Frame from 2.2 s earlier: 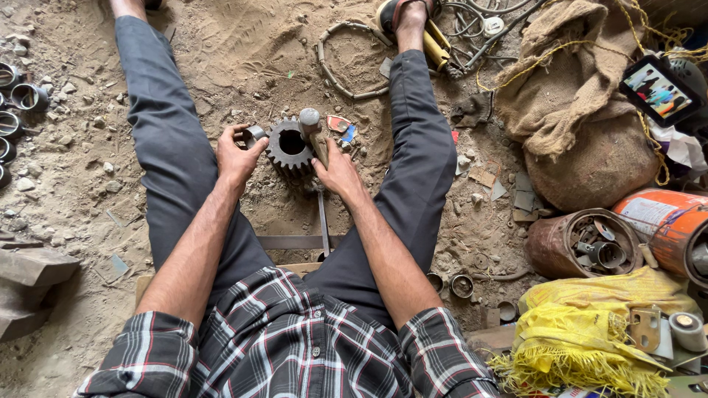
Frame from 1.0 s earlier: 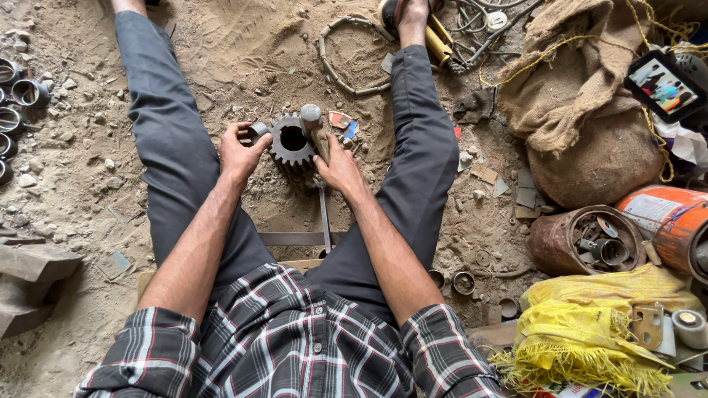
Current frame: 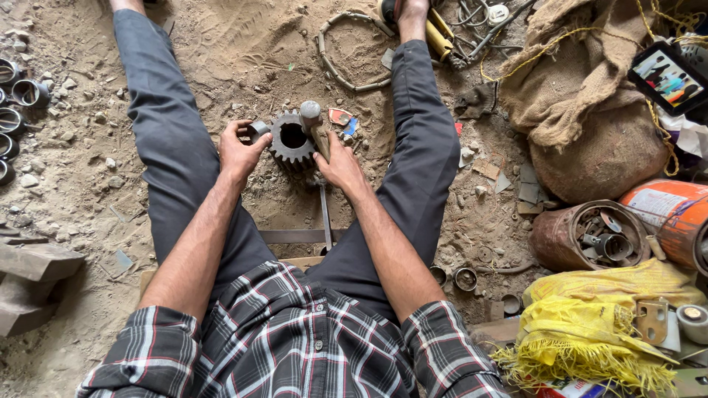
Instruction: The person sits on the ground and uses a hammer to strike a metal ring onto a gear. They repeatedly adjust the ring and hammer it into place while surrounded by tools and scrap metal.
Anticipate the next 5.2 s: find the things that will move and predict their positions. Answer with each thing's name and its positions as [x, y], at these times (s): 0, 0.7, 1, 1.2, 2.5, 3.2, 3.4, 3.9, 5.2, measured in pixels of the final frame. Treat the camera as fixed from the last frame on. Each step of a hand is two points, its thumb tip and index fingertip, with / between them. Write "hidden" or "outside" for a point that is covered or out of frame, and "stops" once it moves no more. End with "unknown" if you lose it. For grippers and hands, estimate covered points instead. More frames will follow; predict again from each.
left hand: [269, 138]/[250, 123] [268, 137]/[251, 123] [269, 138]/[252, 123] [270, 139]/[252, 123] [269, 137]/[249, 123] [268, 136]/[246, 123] [268, 136]/[245, 122] [268, 137]/[247, 121] [251, 122]/[244, 118]

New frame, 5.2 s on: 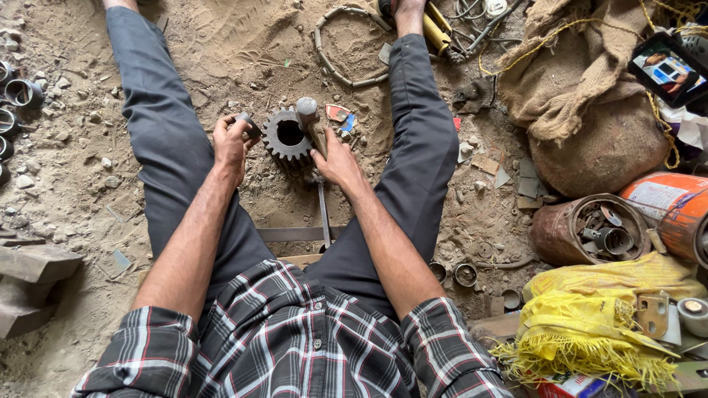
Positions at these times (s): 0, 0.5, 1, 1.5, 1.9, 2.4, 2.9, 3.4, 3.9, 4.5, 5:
left hand: [247, 119]/[240, 115] [251, 125]/[246, 111] [259, 125]/[252, 111] [263, 127]/[254, 114] [263, 128]/[253, 115] [263, 131]/[252, 116] [264, 130]/[250, 116] [264, 129]/[249, 116] [264, 130]/[250, 117] stops

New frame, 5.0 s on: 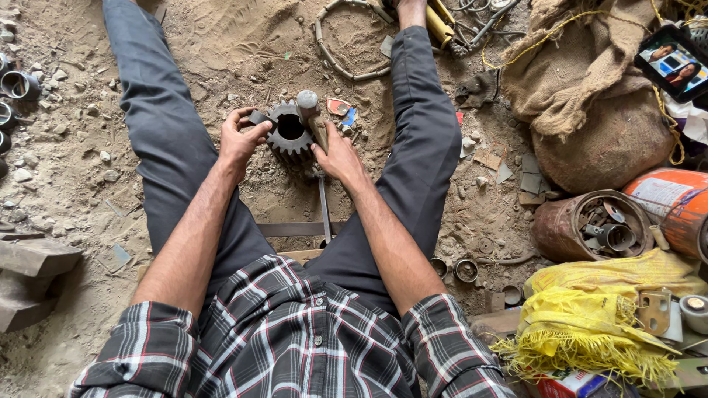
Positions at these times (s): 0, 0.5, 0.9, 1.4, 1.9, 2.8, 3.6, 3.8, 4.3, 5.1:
small metal ring: [261, 121] [263, 123] [264, 124] [273, 121] [278, 120] [266, 123] hidden hidden hidden [271, 132]
wooden-handled hammer: [313, 117] [313, 116] [312, 117] [311, 112] [300, 120] [293, 123] [288, 122] [290, 122] [290, 118] [283, 124]
left hand: [269, 126]/[255, 109] [274, 134]/[261, 109] [275, 135]/[262, 110] [282, 130]/[269, 108] [285, 133]/[276, 107] [283, 132]/[272, 105] [284, 138]/[274, 111] [284, 139]/[275, 111] [282, 144]/[273, 115] [279, 147]/[263, 119]
right hand: [316, 147]/[327, 121] [314, 146]/[326, 119] [313, 145]/[325, 119] [310, 130]/[318, 120] [301, 136]/[306, 124] [297, 137]/[302, 122] [291, 136]/[299, 124] [291, 136]/[299, 125] [291, 132]/[301, 124] [283, 136]/[289, 128]

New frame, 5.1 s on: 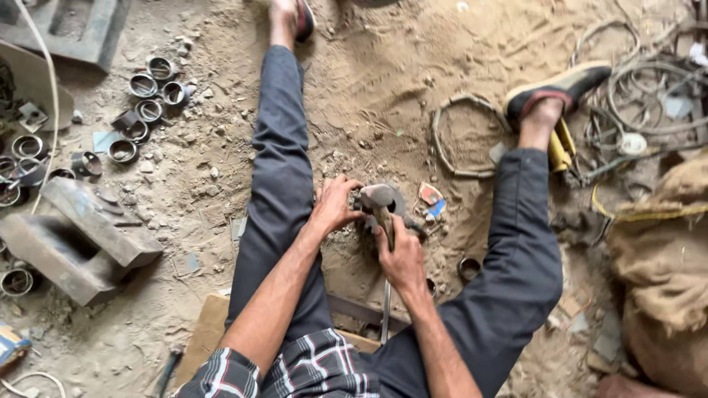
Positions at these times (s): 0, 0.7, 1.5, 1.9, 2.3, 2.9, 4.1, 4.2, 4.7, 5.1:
wooden-handled hammer: [382, 212] [388, 213] [393, 216] [396, 220] [390, 222] [392, 221] [416, 213] stops
left hand: [365, 219]/[361, 186] [359, 221]/[362, 187] [372, 227]/[377, 187] [370, 225]/[374, 191] [370, 224]/[374, 189] [376, 227]/[372, 196] [374, 219]/[370, 188] stops
right hand: [377, 226]/[386, 216] [381, 225]/[392, 213] [391, 234]/[403, 230] [392, 236]/[405, 225] [388, 236]/[399, 227] [389, 237]/[401, 227] [409, 229]/[430, 206] [413, 234]/[442, 208] [413, 237]/[429, 222] [411, 237]/[427, 224]

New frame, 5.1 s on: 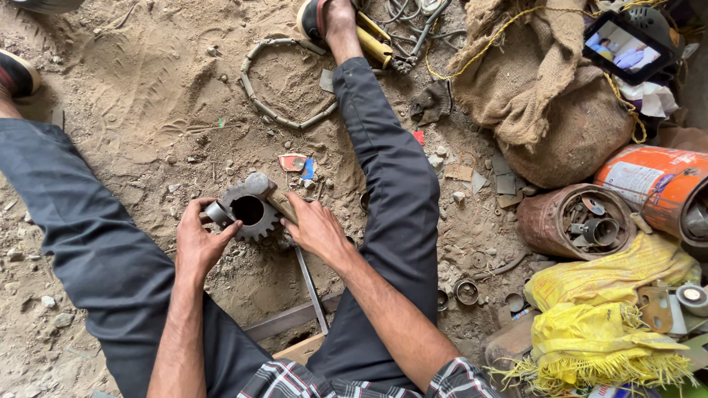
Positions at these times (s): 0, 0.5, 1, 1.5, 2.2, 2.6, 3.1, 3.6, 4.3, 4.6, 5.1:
right hand: [282, 221]/[289, 197] [285, 221]/[290, 198] [288, 227]/[291, 196] [288, 232]/[291, 196] [286, 232]/[291, 195] [286, 232]/[291, 194] [285, 232]/[290, 193] [285, 232]/[291, 194] [286, 232]/[291, 194] [284, 234]/[290, 195] [280, 238]/[289, 189]

